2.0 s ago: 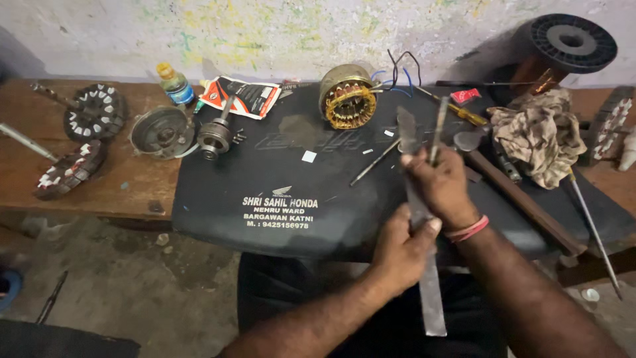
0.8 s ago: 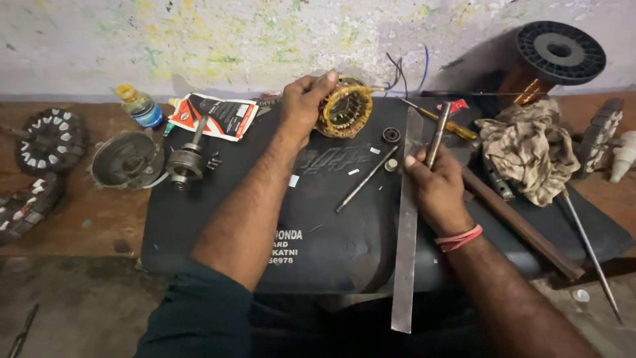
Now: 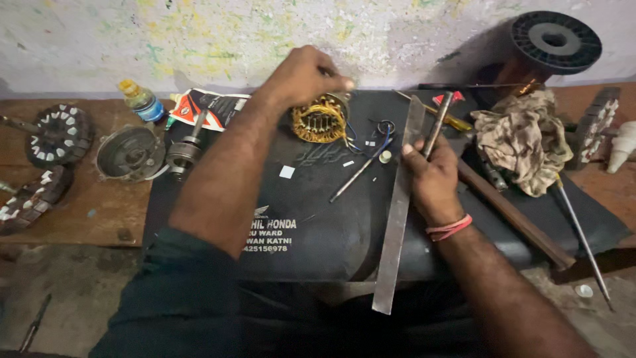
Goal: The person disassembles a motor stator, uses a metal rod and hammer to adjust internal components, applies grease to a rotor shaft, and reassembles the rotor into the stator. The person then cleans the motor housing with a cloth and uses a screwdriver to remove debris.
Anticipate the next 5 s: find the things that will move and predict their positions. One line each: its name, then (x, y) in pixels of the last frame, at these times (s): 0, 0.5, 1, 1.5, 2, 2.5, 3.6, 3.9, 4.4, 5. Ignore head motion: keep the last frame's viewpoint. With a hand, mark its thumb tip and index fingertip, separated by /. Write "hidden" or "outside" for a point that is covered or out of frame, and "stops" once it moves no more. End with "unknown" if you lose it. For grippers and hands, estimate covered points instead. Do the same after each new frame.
motor stator with copper windings in metal housing: (320, 114) (315, 112) (330, 103) (324, 102) stops
long flat metal bar: (399, 205) (397, 207) (396, 208) (376, 202) (331, 246) (328, 209) (337, 205) (351, 205) (345, 205) (337, 202)
thick steel rod: (430, 143) (427, 147) (424, 146) (422, 145) (448, 145) (398, 155) (383, 136) (382, 145) (392, 118) (389, 150)
left hand: (349, 87)/(334, 80) (306, 87)/(312, 84) (321, 80)/(324, 75) (365, 162)/(345, 151) (348, 234)/(341, 215) (337, 175)/(336, 174) (336, 168)/(343, 178) (354, 170)/(356, 183) (342, 166)/(354, 178) (331, 167)/(351, 178)
right hand: (405, 148)/(415, 147) (403, 149)/(414, 150) (399, 150)/(410, 150) (401, 154)/(409, 150) (439, 136)/(432, 138) (388, 159)/(390, 160) (376, 140)/(381, 130) (376, 146)/(376, 139) (388, 131)/(387, 118) (382, 148)/(383, 146)

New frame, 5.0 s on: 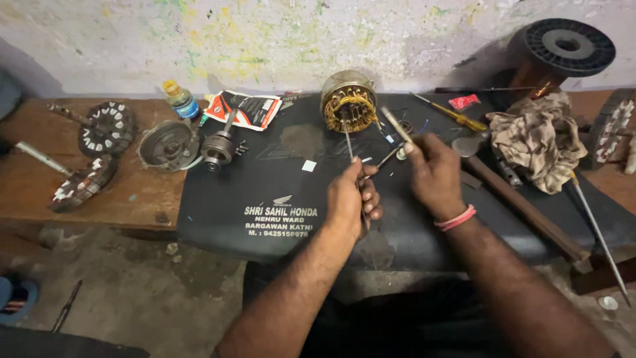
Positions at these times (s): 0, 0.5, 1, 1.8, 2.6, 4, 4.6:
long flat metal bar: (360, 194) (367, 197) (371, 195) (372, 194) (371, 191) (426, 222) (428, 224)
thick steel rod: (411, 144) (408, 135) (396, 117) (415, 106) (383, 126) (453, 146) (454, 147)
left hand: (355, 160)/(373, 172) (360, 158)/(379, 172) (362, 161)/(381, 176) (360, 159)/(381, 175) (359, 157)/(377, 174) (358, 159)/(343, 115) (362, 154)/(348, 116)
right hand: (405, 142)/(406, 140) (400, 134)/(401, 130) (386, 131)/(393, 127) (410, 110)/(413, 108) (382, 136)/(387, 128) (419, 156)/(441, 166) (418, 160)/(439, 167)

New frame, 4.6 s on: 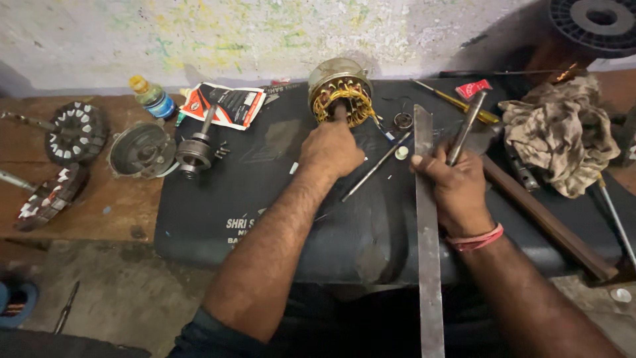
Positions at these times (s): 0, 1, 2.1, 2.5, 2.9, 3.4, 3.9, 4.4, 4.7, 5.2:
motor stator with copper windings in metal housing: (340, 92) (340, 92) (340, 92) (340, 92) (348, 88) (292, 84) (323, 101) (345, 104) (343, 102) (353, 95)
long flat metal bar: (427, 235) (427, 231) (427, 230) (427, 227) (431, 225) (439, 222) (436, 219) (432, 217) (428, 219) (423, 219)
thick steel rod: (458, 146) (458, 144) (460, 143) (460, 140) (463, 138) (476, 140) (471, 138) (469, 136) (466, 138) (461, 140)
left hand: (354, 152)/(336, 109) (355, 151)/(338, 111) (339, 125)/(331, 108) (315, 75)/(320, 66) (329, 65)/(336, 70) (273, 28)/(283, 50) (352, 74)/(312, 76) (383, 84)/(356, 59) (362, 77)/(345, 73) (373, 66)/(365, 60)
right hand: (417, 161)/(440, 169) (417, 157)/(440, 168) (416, 155)/(442, 166) (417, 152)/(443, 164) (419, 152)/(446, 160) (432, 151)/(451, 161) (429, 149)/(457, 162) (424, 150)/(450, 162) (422, 151)/(447, 162) (417, 153)/(440, 162)

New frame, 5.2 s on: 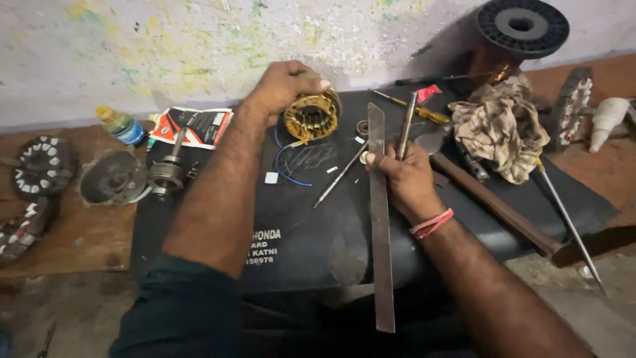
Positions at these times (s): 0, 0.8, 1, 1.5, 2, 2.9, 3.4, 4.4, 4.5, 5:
long flat metal bar: (380, 217) (365, 222) (350, 222) (306, 234) (317, 212) (315, 211) (311, 210) (312, 207) (311, 206) (303, 208)
thick steel rod: (403, 143) (393, 145) (393, 146) (389, 147) (380, 145) (369, 152) (344, 171) (353, 139) (370, 118) (326, 146)
left hand: (324, 85)/(319, 80) (384, 225)/(354, 195) (374, 216)/(356, 191) (326, 211)/(314, 200) (324, 180)/(319, 176) (323, 180)/(323, 178) (319, 175)/(317, 183) (317, 173)/(314, 183) (315, 173)/(313, 184) (309, 175)/(310, 188)
right hand: (369, 158)/(389, 164) (362, 158)/(379, 166) (372, 150)/(374, 162) (383, 137)/(372, 157) (377, 141)/(369, 157) (371, 155)/(355, 158) (341, 176)/(337, 159) (357, 139)/(356, 126) (360, 137)/(360, 126) (328, 154)/(324, 135)

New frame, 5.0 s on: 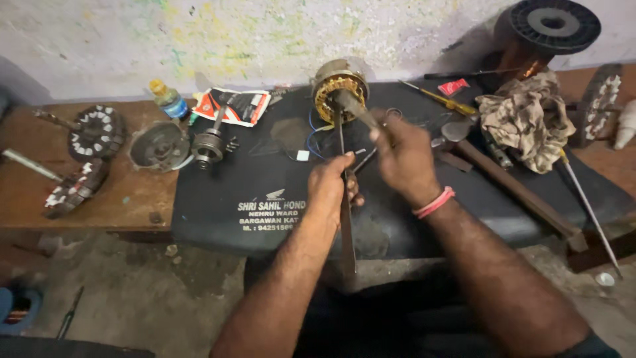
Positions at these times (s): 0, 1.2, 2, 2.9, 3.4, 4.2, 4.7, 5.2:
long flat metal bar: (345, 187) (358, 188) (352, 188) (362, 189) (371, 194) (378, 191) (373, 189) (389, 244)
thick steel rod: (376, 127) (408, 108) (391, 134) (408, 128) (411, 132) (419, 69) (402, 95) (454, 106)
left hand: (353, 156)/(352, 168) (360, 151)/(372, 161) (361, 151)/(357, 162) (369, 155)/(366, 165) (380, 163)/(384, 168) (373, 154)/(388, 163) (368, 156)/(388, 164) (397, 208)/(394, 212)
right hand: (377, 134)/(375, 116) (412, 113)/(412, 97) (394, 137)/(394, 128) (407, 130)/(402, 128) (408, 134)/(402, 134) (415, 78)/(417, 66) (381, 105)/(379, 93) (451, 104)/(441, 93)

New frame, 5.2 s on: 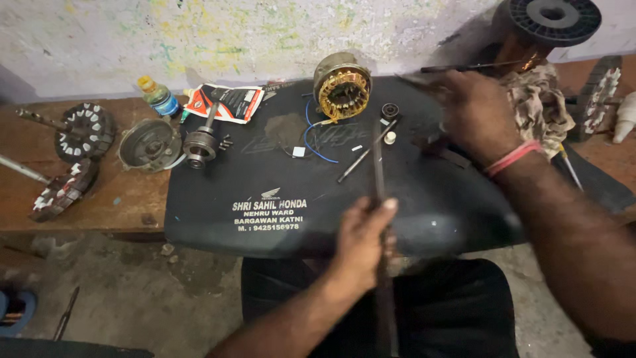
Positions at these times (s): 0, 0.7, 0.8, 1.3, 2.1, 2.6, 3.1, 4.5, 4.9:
motor stator with copper windings in metal housing: (342, 87) (342, 87) (342, 87) (340, 84) (343, 96) (341, 98) (341, 96) (339, 104) (347, 104)
long flat metal bar: (383, 237) (261, 124) (238, 159) (238, 159) (238, 159) (238, 159) (238, 159) (238, 159) hidden
thick steel rod: (445, 95) (469, 102) stops
left hand: (390, 201)/(388, 205) (262, 145)/(248, 121) (288, 127)/(271, 102) (326, 57)/(334, 60) (343, 54)/(319, 85) (347, 55)/(318, 86) (338, 53)/(324, 81) (327, 65)/(338, 78) (299, 45)/(298, 49)
right hand: (442, 93)/(432, 82) (510, 66)/(519, 49) (471, 70)/(475, 55) (367, 85)/(363, 58) (348, 95)/(361, 70) (351, 89)/(362, 69) (345, 88)/(359, 73) (356, 77)/(353, 74) (368, 70)/(352, 74)

